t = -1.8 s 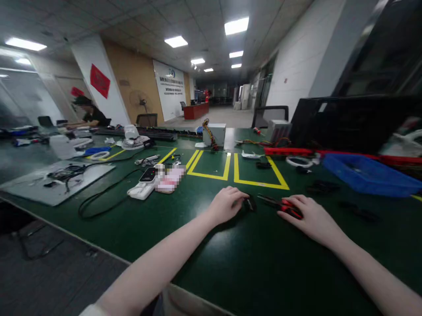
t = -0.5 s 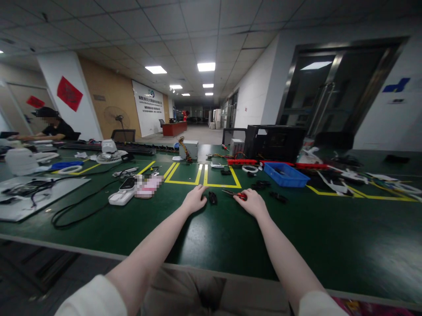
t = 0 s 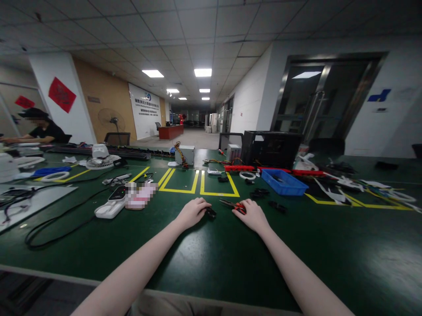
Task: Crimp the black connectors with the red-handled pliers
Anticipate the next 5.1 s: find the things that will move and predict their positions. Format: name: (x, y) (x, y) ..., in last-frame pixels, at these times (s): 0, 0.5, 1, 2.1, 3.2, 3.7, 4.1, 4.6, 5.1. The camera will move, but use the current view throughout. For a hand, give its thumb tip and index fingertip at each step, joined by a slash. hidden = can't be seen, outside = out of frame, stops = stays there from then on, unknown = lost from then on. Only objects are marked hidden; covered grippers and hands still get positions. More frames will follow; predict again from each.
red-handled needle-nose pliers: (235, 206) (238, 209) (227, 210) (225, 213) (226, 214) (224, 216) (225, 214) stops
left hand: (204, 209)/(212, 207) (207, 213)/(209, 213) (207, 211)/(207, 211) (207, 217)/(209, 214) stops
right hand: (235, 209)/(240, 206) (238, 212)/(244, 208) (229, 216)/(232, 208) (227, 219)/(230, 212) (228, 219)/(230, 212) (226, 221)/(228, 213) (228, 219)/(229, 213) stops

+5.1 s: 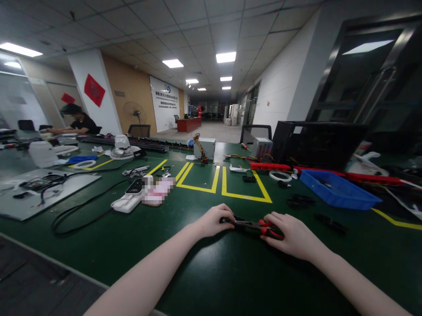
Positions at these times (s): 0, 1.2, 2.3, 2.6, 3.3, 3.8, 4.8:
black connector: (231, 221) (235, 224) (242, 227) (239, 226) (235, 230) (237, 233) (236, 235)
left hand: (233, 227)/(235, 224) (238, 232)/(240, 229) (237, 229)/(240, 228) (240, 231)/(242, 224) (244, 243)/(240, 226) (246, 249)/(239, 228) (246, 249)/(240, 232)
right hand: (263, 235)/(263, 224) (267, 237)/(264, 225) (269, 236)/(268, 228) (269, 237)/(267, 227) (276, 238)/(264, 224) (277, 231)/(263, 217) (270, 235)/(260, 225)

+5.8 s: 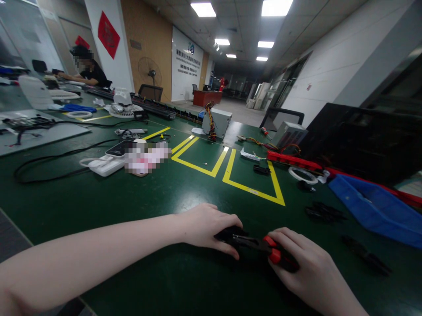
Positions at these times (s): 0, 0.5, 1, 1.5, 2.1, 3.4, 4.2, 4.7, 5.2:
red-handled needle-nose pliers: (265, 248) (267, 248) (267, 251) (269, 252) (267, 250) (269, 247) (268, 249) (264, 238) (266, 243)
black connector: (230, 236) (233, 237) (232, 241) (233, 240) (232, 240) (238, 243) (232, 233) (230, 233) (228, 230)
left hand: (238, 263)/(240, 229) (239, 261)/(239, 230) (238, 265)/(241, 236) (238, 266)/(243, 236) (241, 263)/(244, 235) (235, 250)/(251, 237) (235, 247)/(242, 241) (234, 247)/(238, 239) (237, 249)/(233, 238)
right hand: (276, 252)/(266, 237) (280, 253)/(269, 238) (279, 255)/(267, 239) (280, 255)/(268, 240) (279, 255)/(267, 237) (266, 251)/(271, 228) (268, 256)/(272, 233) (265, 243)/(269, 225) (272, 244)/(270, 236)

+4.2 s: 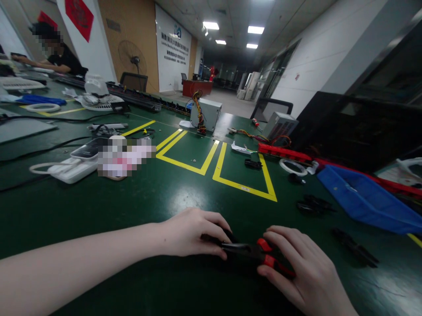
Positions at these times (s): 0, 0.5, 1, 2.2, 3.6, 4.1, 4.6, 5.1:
red-handled needle-nose pliers: (260, 254) (256, 244) (258, 248) (258, 255) stops
left hand: (224, 258)/(232, 248) (223, 257)/(228, 246) (226, 260)/(222, 246) (225, 261)/(237, 224) (224, 265)/(227, 239) (225, 262)/(226, 239) (226, 263)/(227, 240) (225, 263)/(237, 237)
right hand: (260, 263)/(264, 236) (257, 249)/(260, 227) (264, 249)/(261, 238) (253, 259)/(260, 248) (253, 262)/(261, 252) stops

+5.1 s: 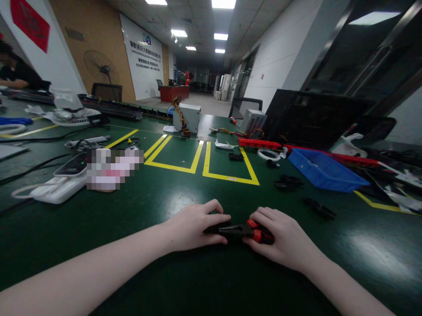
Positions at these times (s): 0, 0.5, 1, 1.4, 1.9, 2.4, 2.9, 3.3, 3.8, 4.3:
red-handled needle-nose pliers: (249, 231) (250, 230) (252, 218) (256, 215) (256, 215) (256, 215) (256, 215) (256, 215) (251, 217) (252, 211)
black connector: (217, 228) (218, 227) (218, 226) (219, 228) (221, 230) (222, 231) (221, 230) (221, 232) (219, 226) (216, 219)
left hand: (224, 242)/(231, 218) (222, 237)/(218, 231) (223, 237)/(219, 233) (225, 239)/(219, 234) (230, 244)/(223, 239) (228, 245)/(225, 239) (228, 244)/(226, 237) (228, 246)/(224, 238) (224, 237)/(220, 229) (217, 223)/(220, 220)
right hand: (247, 237)/(251, 228) (248, 234)/(253, 224) (249, 223)/(252, 210) (245, 232)/(238, 222) (235, 234)/(228, 237) (233, 232)/(229, 237) (234, 229)/(231, 236) (231, 231)/(231, 238) (244, 230)/(240, 207) (254, 221)/(253, 205)

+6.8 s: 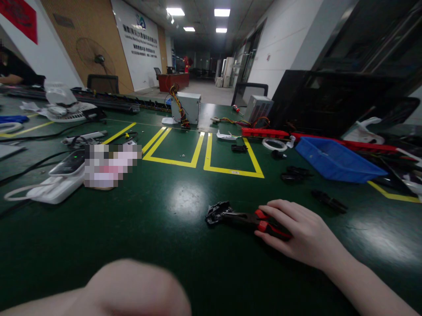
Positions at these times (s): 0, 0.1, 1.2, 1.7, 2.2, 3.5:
right hand: (262, 227)/(260, 209) (262, 228)/(260, 209) (264, 229)/(261, 209) (261, 230)/(258, 209) (259, 232)/(256, 216) (252, 232)/(254, 217)

